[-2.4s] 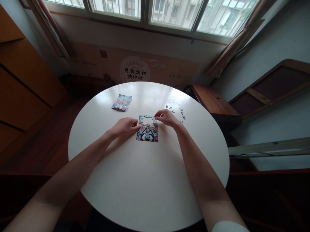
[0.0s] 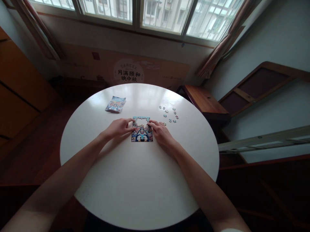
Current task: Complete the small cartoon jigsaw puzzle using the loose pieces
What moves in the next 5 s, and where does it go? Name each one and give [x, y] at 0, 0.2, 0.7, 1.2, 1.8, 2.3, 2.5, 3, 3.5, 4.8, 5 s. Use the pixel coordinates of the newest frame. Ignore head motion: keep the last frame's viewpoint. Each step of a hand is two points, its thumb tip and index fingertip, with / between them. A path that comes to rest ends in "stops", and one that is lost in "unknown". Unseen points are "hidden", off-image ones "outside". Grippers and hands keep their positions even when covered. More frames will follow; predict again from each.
small jigsaw piece: [175, 113] [175, 113] [175, 113] [175, 113] [175, 113] [175, 113] [174, 113] [173, 111] [145, 122] [146, 126] [147, 124]
left hand: [136, 129]/[134, 123] [136, 129]/[134, 123] [136, 128]/[127, 129] stops
right hand: [152, 128]/[146, 124] [155, 128]/[147, 125] [154, 131]/[152, 135] [155, 131]/[152, 135] [155, 131]/[152, 135] [175, 112]/[178, 114] [174, 113]/[177, 114] [174, 113]/[175, 112] [148, 121]/[147, 121] [149, 127]/[146, 127] [152, 123]/[149, 125]

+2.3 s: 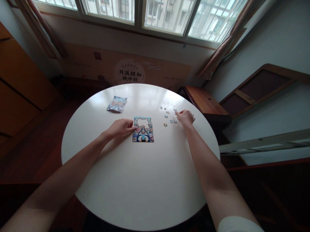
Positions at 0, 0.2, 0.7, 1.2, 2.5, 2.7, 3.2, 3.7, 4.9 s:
small jigsaw piece: [176, 113] [175, 114] [175, 112] [147, 122] [147, 126] [149, 124] [149, 125] hidden hidden
right hand: [176, 112]/[179, 114] [175, 113]/[178, 115] [175, 114]/[176, 113] [149, 121]/[148, 122] [150, 127]/[147, 128] [154, 123]/[150, 125] [152, 125]/[149, 126] [161, 118]/[157, 116] [174, 113]/[174, 112]

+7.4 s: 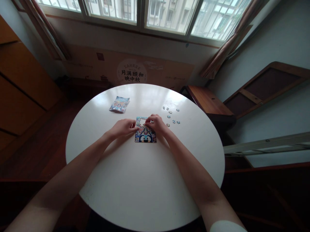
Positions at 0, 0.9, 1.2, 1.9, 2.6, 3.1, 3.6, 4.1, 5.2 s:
right hand: [145, 124]/[145, 124] [152, 129]/[157, 135] [152, 129]/[158, 135] [155, 128]/[159, 134] [176, 120]/[172, 120] [168, 125]/[168, 125] [168, 126]/[169, 125] [169, 124]/[169, 123] [173, 123]/[169, 122]

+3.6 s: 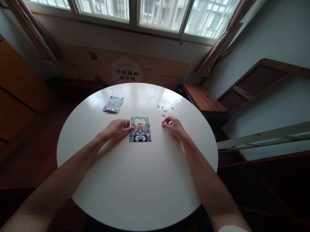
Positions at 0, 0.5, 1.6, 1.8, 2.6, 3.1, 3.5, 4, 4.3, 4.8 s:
small multicolored jigsaw piece: [163, 122] [163, 123] [163, 123] [163, 123] [156, 118] [144, 121] [143, 123] [142, 123] [142, 123] [146, 121]
right hand: [163, 124]/[164, 123] [164, 122]/[164, 122] [167, 121]/[164, 121] [165, 122]/[162, 122] [156, 119]/[155, 118] [144, 121]/[144, 121] [144, 123]/[143, 123] [143, 123]/[142, 123] [144, 123]/[142, 122] [146, 122]/[145, 121]

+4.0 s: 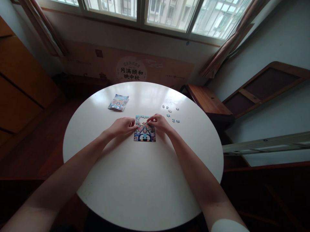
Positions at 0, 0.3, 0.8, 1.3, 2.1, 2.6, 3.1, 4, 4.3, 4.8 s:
small multicolored jigsaw piece: [147, 122] [147, 123] [150, 120] [148, 123] [141, 122] stops
left hand: [139, 127]/[131, 129] [138, 127]/[131, 129] [138, 127]/[131, 129] [138, 127]/[131, 129] [138, 127]/[132, 129] [138, 127]/[131, 129] [138, 127]/[131, 129] [139, 127]/[138, 122] stops
right hand: [148, 123]/[146, 122] [148, 123]/[147, 122] [150, 121]/[150, 121] [148, 125]/[148, 123] [141, 123]/[140, 122] stops

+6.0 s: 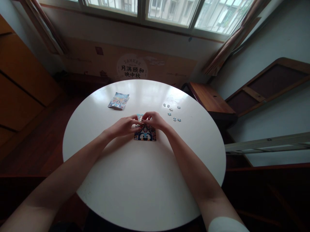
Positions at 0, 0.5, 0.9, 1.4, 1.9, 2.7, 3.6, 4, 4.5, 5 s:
right hand: [144, 121]/[142, 121] [143, 121]/[141, 120] [144, 121]/[142, 120] [143, 122]/[141, 120] [144, 120]/[144, 119] [154, 126]/[146, 126] [154, 124]/[144, 122] [154, 125]/[145, 123] [153, 124]/[146, 121] [154, 120]/[153, 120]

